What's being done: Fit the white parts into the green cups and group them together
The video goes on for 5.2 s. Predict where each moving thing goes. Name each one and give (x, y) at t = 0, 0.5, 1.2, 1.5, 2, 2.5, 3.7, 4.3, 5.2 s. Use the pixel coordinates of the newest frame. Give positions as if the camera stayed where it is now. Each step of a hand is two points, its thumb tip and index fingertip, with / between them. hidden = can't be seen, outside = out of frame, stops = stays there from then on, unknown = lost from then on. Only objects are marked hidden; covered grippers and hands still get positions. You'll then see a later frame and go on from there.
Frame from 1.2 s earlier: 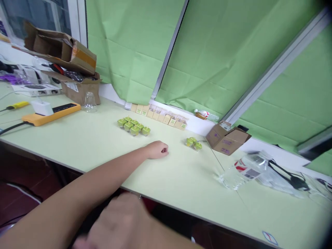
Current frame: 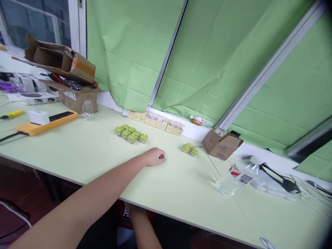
small green cup: (186, 148) (185, 147) (170, 151) (158, 149) (174, 147) (168, 147) (162, 148) (160, 150) (161, 155)
small white plastic part: hidden hidden hidden hidden (171, 148) (166, 150) (162, 150) (163, 153) (160, 158)
left hand: (164, 159)/(162, 161) (164, 158)/(162, 160) (165, 153)/(164, 144) (164, 157)/(163, 151) (161, 153)/(160, 144) (158, 151)/(161, 146) (160, 153)/(168, 146) (159, 155)/(169, 149) (165, 152)/(165, 150)
right hand: (112, 200)/(112, 197) (185, 144)/(186, 143) (170, 147)/(170, 149) (159, 149)/(159, 149) (176, 145)/(174, 145) (166, 147)/(167, 146) (160, 152)/(160, 146) (163, 146)/(161, 148) (161, 157)/(160, 154)

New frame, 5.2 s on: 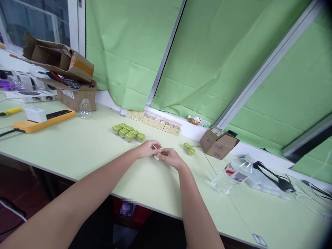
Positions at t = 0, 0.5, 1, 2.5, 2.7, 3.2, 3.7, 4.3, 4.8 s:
small green cup: (158, 154) (157, 156) (156, 157) (157, 155) (160, 153) (163, 149) (162, 150) (162, 149) (156, 145)

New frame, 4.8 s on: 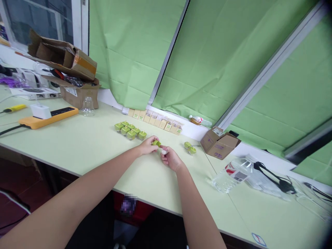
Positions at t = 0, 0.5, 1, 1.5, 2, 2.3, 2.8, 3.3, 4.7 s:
small green cup: (157, 144) (155, 144) (157, 145) (160, 149) (159, 150) (159, 151) (159, 151) (159, 152) (154, 145)
left hand: (157, 149)/(159, 143) (158, 151)/(159, 143) (160, 153)/(161, 145) (159, 153)/(166, 150) (159, 153)/(166, 150) (159, 154)/(167, 149) (161, 154)/(167, 149) (161, 154)/(167, 150) (157, 151)/(156, 145)

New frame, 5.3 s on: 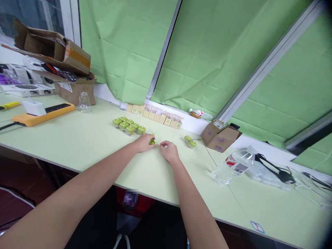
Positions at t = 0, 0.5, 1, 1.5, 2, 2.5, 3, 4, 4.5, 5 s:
small green cup: (152, 142) (153, 142) (153, 144) (154, 143) (156, 145) (156, 144) (157, 144) stops
left hand: (156, 145)/(155, 140) (157, 146)/(156, 141) (156, 146)/(157, 143) (154, 146)/(158, 143) (157, 147)/(158, 146) (156, 145)/(159, 141) (160, 144)/(168, 139) (162, 133)/(163, 134) (164, 139)/(163, 135) (163, 136)/(164, 134)
right hand: (161, 146)/(160, 146) (161, 146)/(160, 146) (161, 146)/(160, 147) (160, 146)/(159, 147) (163, 143)/(162, 144) (162, 141)/(163, 139) (161, 141)/(160, 138) (164, 138)/(164, 135) (164, 138)/(164, 136) (161, 140)/(165, 136)

